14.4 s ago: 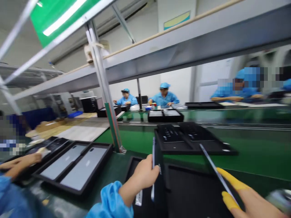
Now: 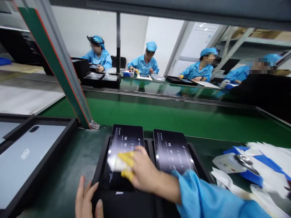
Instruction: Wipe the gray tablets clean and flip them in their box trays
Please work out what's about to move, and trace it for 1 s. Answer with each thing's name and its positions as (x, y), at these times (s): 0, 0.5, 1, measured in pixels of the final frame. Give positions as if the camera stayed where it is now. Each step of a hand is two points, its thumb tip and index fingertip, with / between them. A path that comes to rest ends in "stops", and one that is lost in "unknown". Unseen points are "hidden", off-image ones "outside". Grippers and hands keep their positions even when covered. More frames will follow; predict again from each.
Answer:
white wiping cloth: (116, 163) (100, 197) (102, 195)
right hand: (122, 172)/(118, 156) (110, 205)/(100, 187) (115, 200)/(107, 187)

